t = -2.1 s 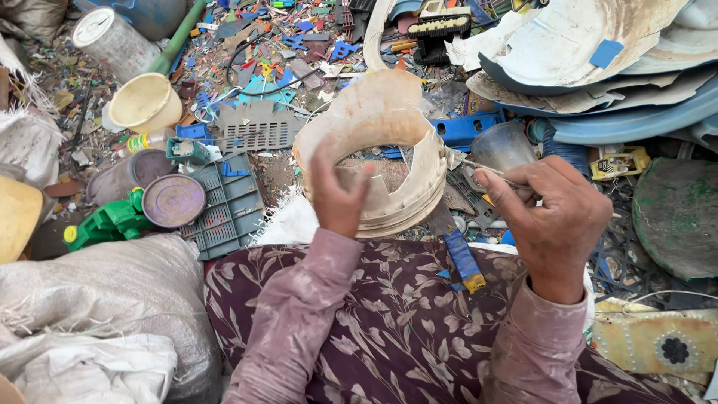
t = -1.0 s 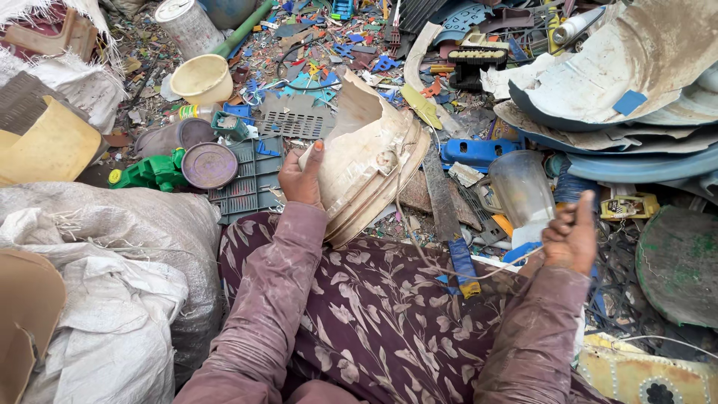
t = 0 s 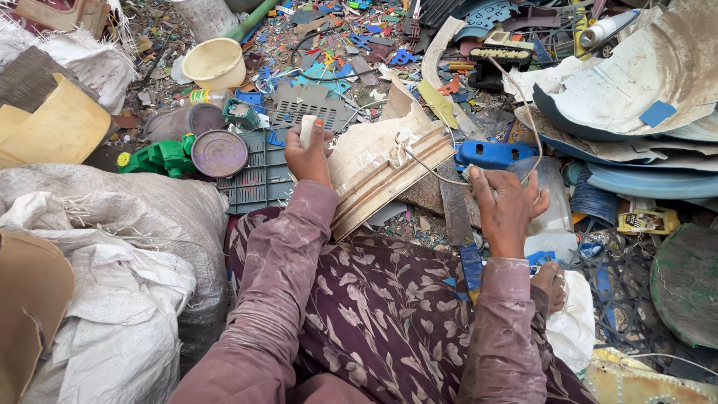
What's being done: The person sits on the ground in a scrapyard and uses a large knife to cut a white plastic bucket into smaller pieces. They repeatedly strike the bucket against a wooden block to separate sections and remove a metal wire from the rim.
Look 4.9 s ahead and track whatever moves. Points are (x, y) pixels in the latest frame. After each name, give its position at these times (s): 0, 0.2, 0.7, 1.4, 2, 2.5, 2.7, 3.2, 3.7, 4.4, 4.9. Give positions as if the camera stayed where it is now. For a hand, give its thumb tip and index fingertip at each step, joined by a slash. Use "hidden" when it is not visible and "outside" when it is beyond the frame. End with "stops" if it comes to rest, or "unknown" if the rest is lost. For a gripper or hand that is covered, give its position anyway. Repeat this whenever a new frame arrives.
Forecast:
broken white plastic bucket: (384, 159) (384, 154) (404, 156) (430, 170) (427, 174) (424, 155) (432, 152) (434, 147) (416, 136) (444, 149) (440, 158)
curved metal wire handle: (538, 151) (511, 159) (672, 135) (635, 148) (517, 70) (556, 75) (496, 46) (655, 125) (597, 139) outside outside
left hand: (323, 118)/(306, 121) (377, 157)/(320, 114) (405, 233)/(420, 161) (425, 249)/(462, 195) (415, 257)/(459, 207) (420, 252)/(461, 199) (417, 252)/(461, 200) (425, 232)/(454, 173) (419, 201)/(410, 140) (409, 204)/(406, 146) (399, 206)/(396, 152)
right hand: (474, 176)/(477, 185) (476, 175)/(480, 193) (547, 171)/(562, 189) (624, 161)/(606, 141) (526, 112)/(500, 105) (550, 111)/(526, 107) (516, 93)/(487, 95) (606, 153)/(584, 139) (534, 168)/(522, 169) outside/(698, 177) outside

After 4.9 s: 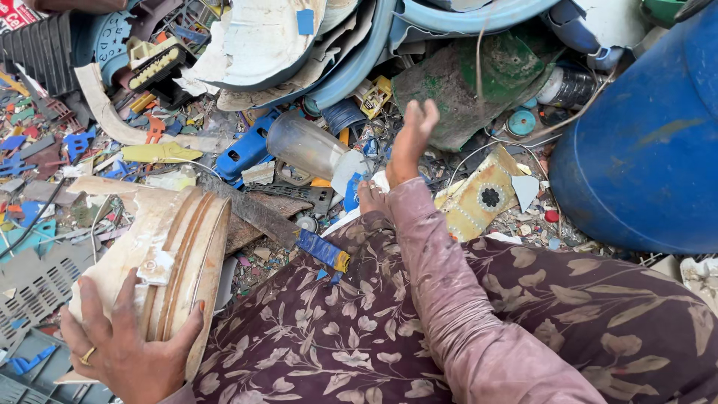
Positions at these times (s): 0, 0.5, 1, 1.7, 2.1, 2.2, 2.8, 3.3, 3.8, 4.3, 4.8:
broken white plastic bucket: (157, 269) (101, 273) (96, 228) (89, 230) (87, 231) (85, 231) (64, 235) (64, 235) (64, 235) (70, 246) (102, 222)
large knife with blue handle: (283, 229) (283, 229) (267, 223) (269, 220) (289, 156) (266, 144) (188, 246) (102, 188) (216, 251) (229, 261) (342, 251)
left hand: (201, 308)/(136, 276) (164, 282)/(85, 267) (217, 286)/(197, 264) (216, 286)/(184, 261) (218, 282)/(191, 262) (214, 278)/(191, 261) (79, 309)/(79, 305) (71, 307)/(70, 305) outside (111, 270)/(97, 284) (105, 261)/(115, 289)
right hand: (417, 99)/(432, 90) (324, 138)/(320, 133) (283, 228)/(290, 204) (294, 229)/(304, 224) (345, 179)/(354, 168) (329, 176)/(339, 163) (256, 272)/(259, 255) (206, 236)/(215, 221) (252, 273)/(251, 254) (300, 278)/(293, 254) (391, 230)/(378, 205)

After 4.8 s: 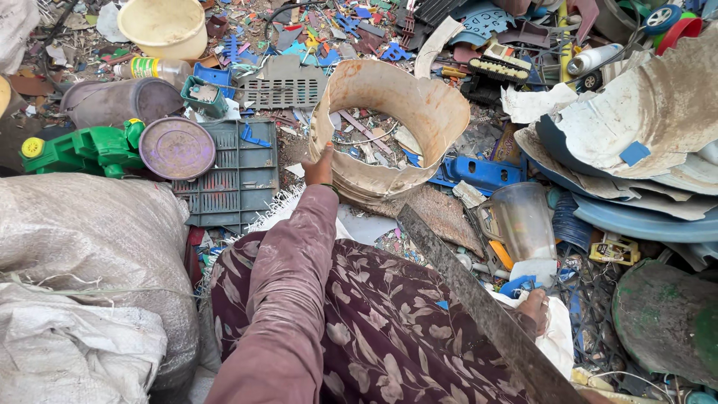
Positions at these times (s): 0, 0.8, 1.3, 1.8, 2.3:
broken white plastic bucket: (387, 129) (465, 74) (505, 100) (438, 196) (439, 197)
large knife with blue handle: (496, 323) (597, 327) (570, 328) (621, 286) (505, 237)
left hand: (333, 140)/(305, 157) (435, 113)/(435, 84) (370, 118)/(390, 105) (351, 195)/(365, 211) (360, 204)/(378, 223)
right hand: (552, 355)/(554, 326) (611, 392)/(624, 374) outside/(621, 399) outside/(633, 393) (514, 282)/(515, 270)

